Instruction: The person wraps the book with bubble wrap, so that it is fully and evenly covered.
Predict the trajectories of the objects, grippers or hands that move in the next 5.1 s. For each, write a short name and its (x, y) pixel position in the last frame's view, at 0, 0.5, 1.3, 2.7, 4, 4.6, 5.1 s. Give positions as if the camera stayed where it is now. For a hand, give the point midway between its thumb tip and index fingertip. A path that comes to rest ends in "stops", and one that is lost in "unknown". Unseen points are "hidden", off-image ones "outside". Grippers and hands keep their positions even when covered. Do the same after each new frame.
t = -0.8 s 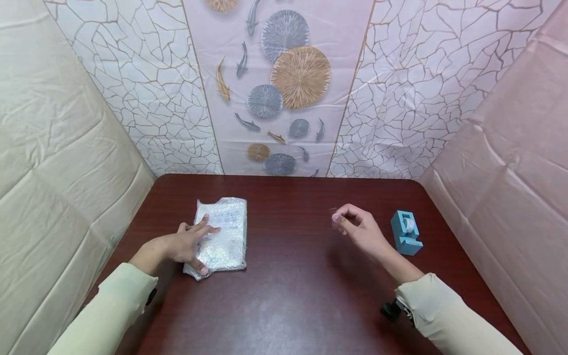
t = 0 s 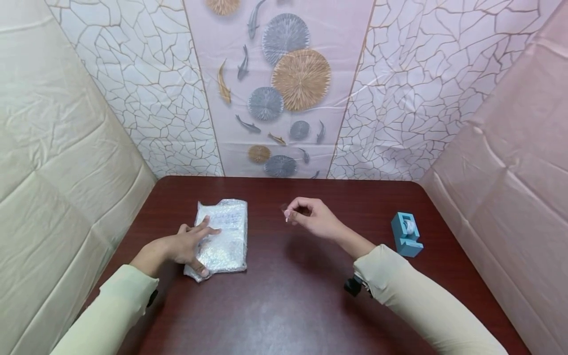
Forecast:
piece of clear tape: (286, 214) (251, 220) (224, 230) (207, 234) stops
left hand: (221, 252) (221, 251) (215, 241) stops
right hand: (292, 215) (258, 222) (231, 229) (215, 230) stops

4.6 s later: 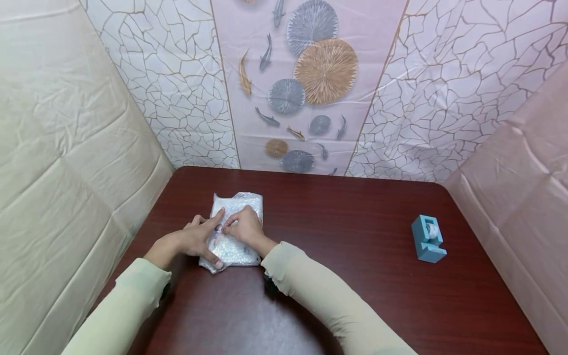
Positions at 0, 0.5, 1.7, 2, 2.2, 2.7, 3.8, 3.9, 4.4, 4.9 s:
left hand: (231, 235) (229, 236) (229, 249) (230, 249) (230, 249) (230, 250) (228, 252) (232, 246) (234, 242) (231, 236)
right hand: (230, 228) (231, 228) (233, 223) (233, 223) (233, 222) (237, 221) stops

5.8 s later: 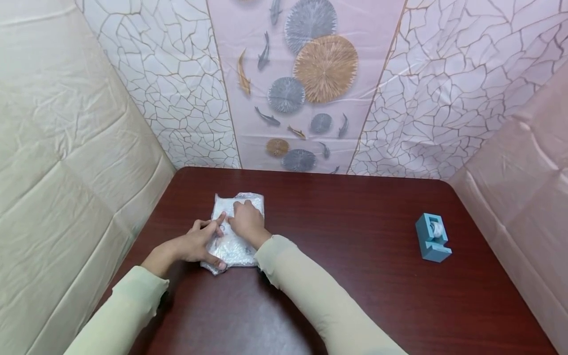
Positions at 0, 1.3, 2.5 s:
left hand: (232, 238) (232, 223) (240, 218)
right hand: (238, 215) (236, 231) (235, 238)

